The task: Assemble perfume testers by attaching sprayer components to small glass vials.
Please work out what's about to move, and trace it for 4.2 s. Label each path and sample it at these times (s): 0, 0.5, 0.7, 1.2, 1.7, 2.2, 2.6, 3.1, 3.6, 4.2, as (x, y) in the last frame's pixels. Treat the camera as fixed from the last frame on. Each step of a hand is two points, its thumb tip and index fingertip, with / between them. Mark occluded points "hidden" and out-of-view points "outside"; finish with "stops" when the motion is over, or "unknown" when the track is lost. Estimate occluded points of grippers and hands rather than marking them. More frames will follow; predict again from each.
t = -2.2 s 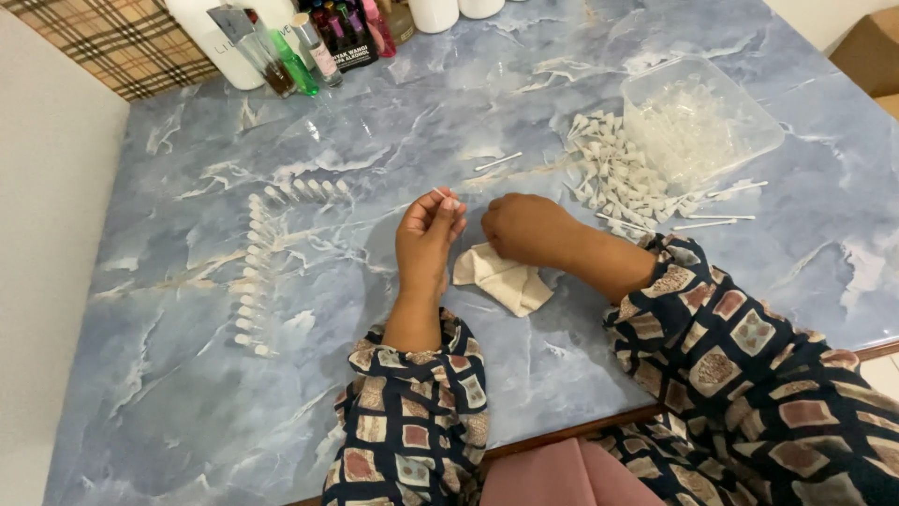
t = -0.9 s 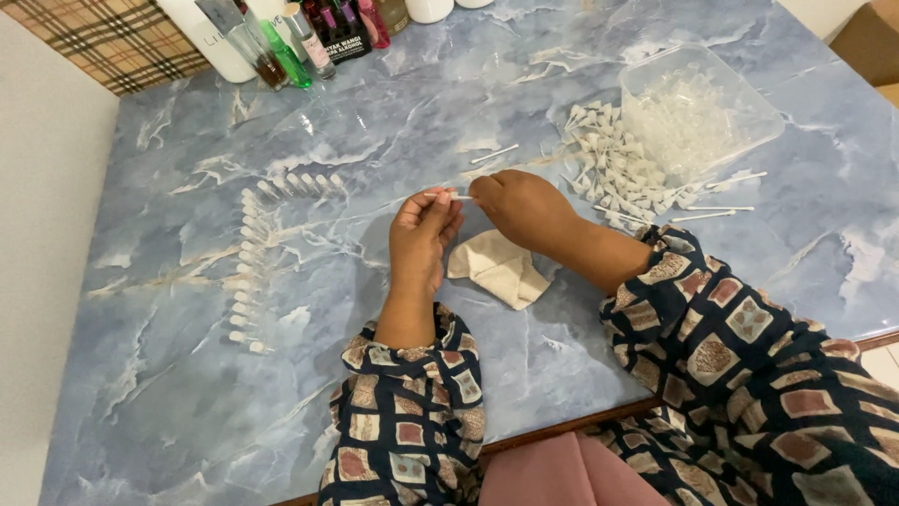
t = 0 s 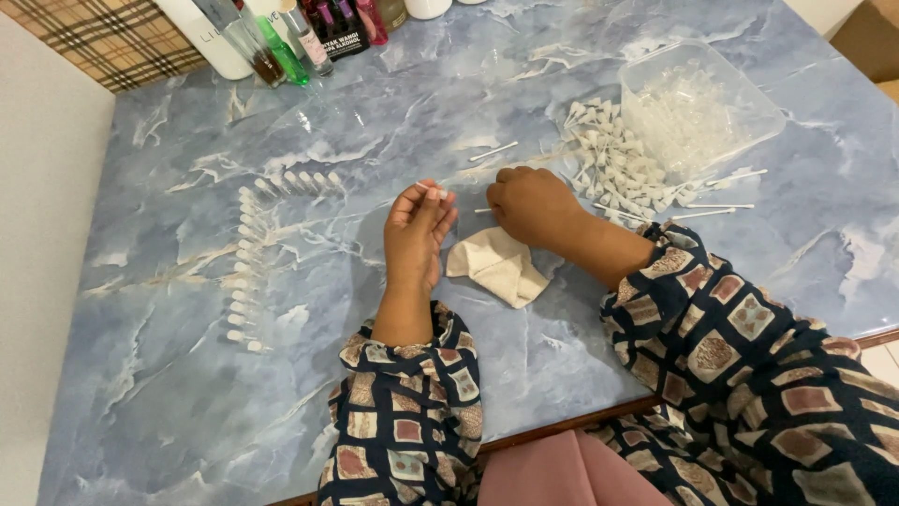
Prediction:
cream wiping cloth: (499, 267) (499, 267) (498, 269) (489, 262) (475, 182) (481, 179) (482, 176) (491, 172) (467, 187) (466, 197)
white sprayer with thin dip tube: (438, 193) (436, 192) (432, 190) (429, 189) (446, 186) (466, 182) (467, 179) (481, 157) (463, 188) (464, 198)
left hand: (433, 191)/(432, 187) (433, 192)/(434, 182) (431, 190)/(430, 181) (429, 190)/(428, 181) (459, 197)/(453, 179) (460, 197)/(451, 182) (461, 198)/(451, 180) (462, 194)/(459, 187) (462, 192)/(454, 185) (465, 201)/(463, 198)
right hand: (497, 207)/(499, 205) (497, 208)/(491, 200) (467, 236)/(471, 226) (480, 261)/(486, 243) (470, 172)/(479, 170) (469, 183)/(479, 149) (473, 177)/(485, 144) (487, 154)/(491, 144) (470, 177)/(466, 175) (471, 192)/(461, 179)

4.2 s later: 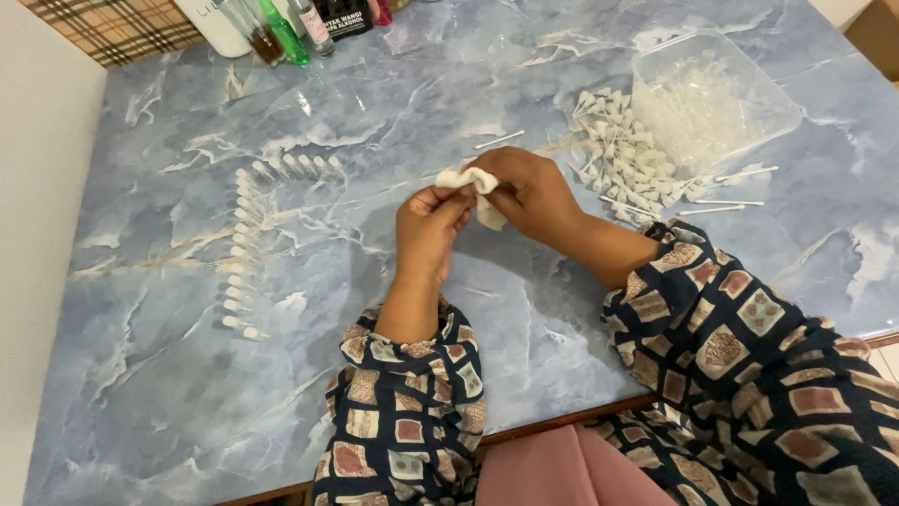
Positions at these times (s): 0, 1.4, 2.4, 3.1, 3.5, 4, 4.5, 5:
cream wiping cloth: (475, 187) (477, 182) (508, 213) stops
white sprayer with thin dip tube: (471, 188) (467, 183) (476, 182) (481, 153) (480, 166) (466, 152) (480, 152) (487, 158)
small clear glass vial: hidden hidden hidden (471, 176) (472, 187) (468, 166) (483, 164) (491, 169)
left hand: (471, 191)/(470, 188) (465, 188)/(461, 181) (473, 190)/(471, 182) (483, 187)/(473, 157) (490, 184)/(481, 172) (476, 167)/(470, 148) (488, 172)/(485, 150) (493, 176)/(492, 157)
right hand: (479, 182)/(469, 168) (478, 185)/(473, 166) (484, 180)/(482, 171) (497, 150)/(492, 145) (487, 169)/(482, 163) (487, 177)/(468, 144) (484, 170)/(477, 142) (491, 175)/(486, 151)

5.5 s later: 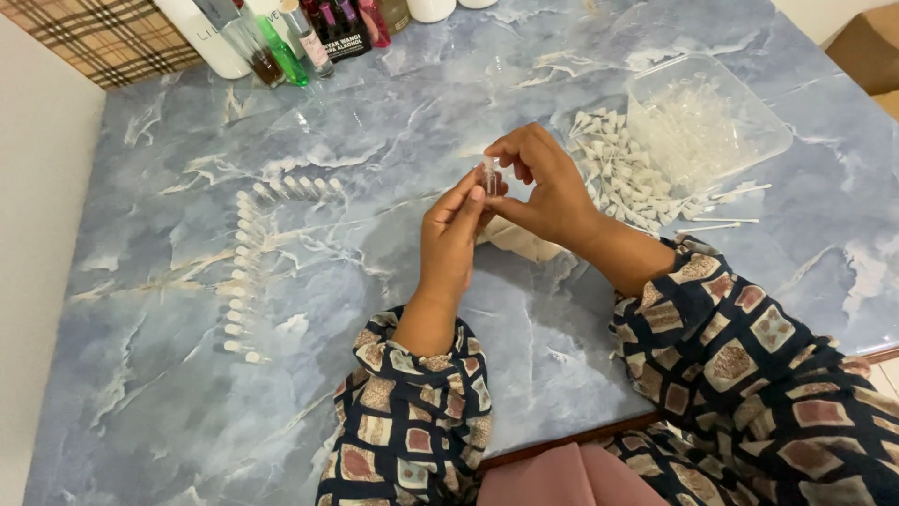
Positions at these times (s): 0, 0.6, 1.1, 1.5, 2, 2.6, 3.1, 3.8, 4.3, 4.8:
white sprayer with thin dip tube: (489, 163) (477, 163) (474, 162) (474, 165) (472, 175) stops
small clear glass vial: (492, 183) (470, 178) (473, 177) (478, 181) (475, 191) stops
left hand: (480, 189)/(482, 166) (478, 190)/(456, 174) (466, 186)/(458, 164) (480, 191)/(464, 165) (483, 192)/(459, 177) (478, 189)/(472, 170) (475, 193)/(461, 174) (487, 196)/(470, 178) stops
right hand: (480, 194)/(489, 151) (482, 190)/(480, 152) (481, 191)/(477, 151) (482, 195)/(474, 155) (481, 195)/(475, 168) (486, 198)/(476, 159) (485, 193)/(481, 167) (490, 182)/(492, 165) (483, 185)/(485, 168) (483, 189)/(487, 173)

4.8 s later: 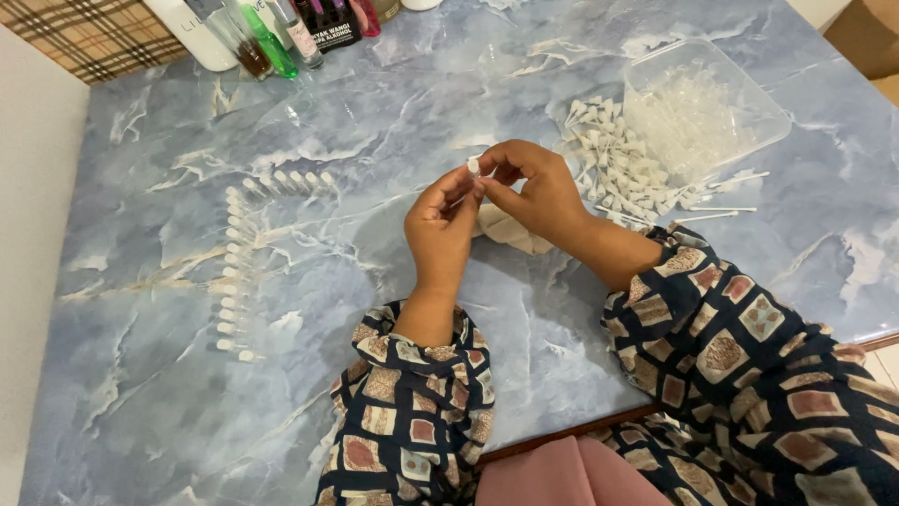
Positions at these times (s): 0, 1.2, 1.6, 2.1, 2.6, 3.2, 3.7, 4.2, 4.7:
white sprayer with thin dip tube: (473, 166) (416, 194) (329, 198) (334, 194) (337, 191) stops
small clear glass vial: (475, 181) (419, 207) (335, 209) (339, 205) (342, 203) stops
left hand: (483, 186)/(468, 167) (428, 213)/(414, 199) (342, 218)/(331, 204) (343, 215)/(338, 196) (344, 216)/(340, 197) (344, 221)/(342, 199) (346, 220)/(346, 199) (343, 219)/(344, 195) (361, 185)/(357, 155)
right hand: (478, 180)/(482, 165) (433, 201)/(432, 189) (352, 200)/(348, 192) (352, 200)/(346, 192) (357, 199)/(352, 190) (361, 197)/(356, 188) (361, 196)/(356, 187) (364, 200)/(354, 190) (389, 157)/(383, 135)

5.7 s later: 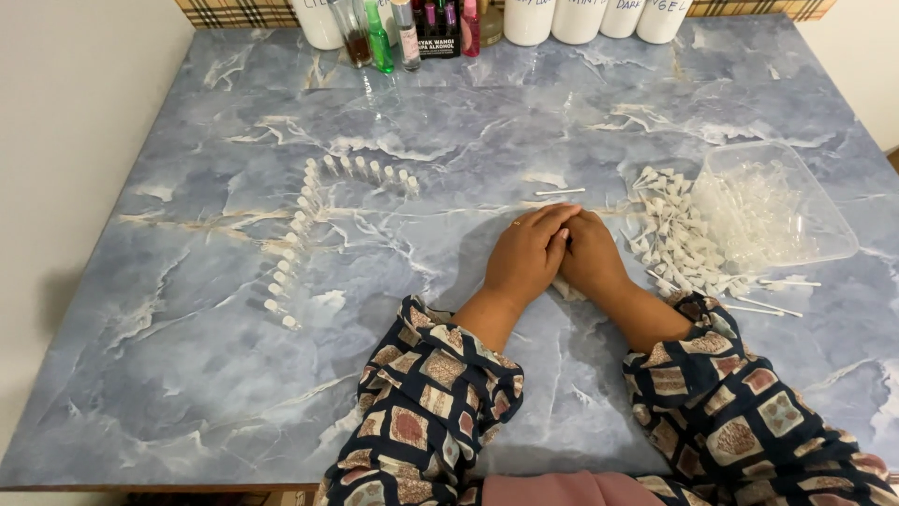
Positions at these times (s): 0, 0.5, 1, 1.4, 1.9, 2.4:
left hand: (563, 232)/(579, 209) (580, 230)/(595, 207) (758, 184)/(771, 176) (761, 206)/(766, 197) (760, 189)/(779, 164) (750, 168)/(746, 127)
right hand: (556, 233)/(548, 230) (564, 234)/(563, 219) (835, 175)/(841, 167) (768, 230)/(762, 213) (782, 187)/(771, 183) (764, 153)/(748, 147)

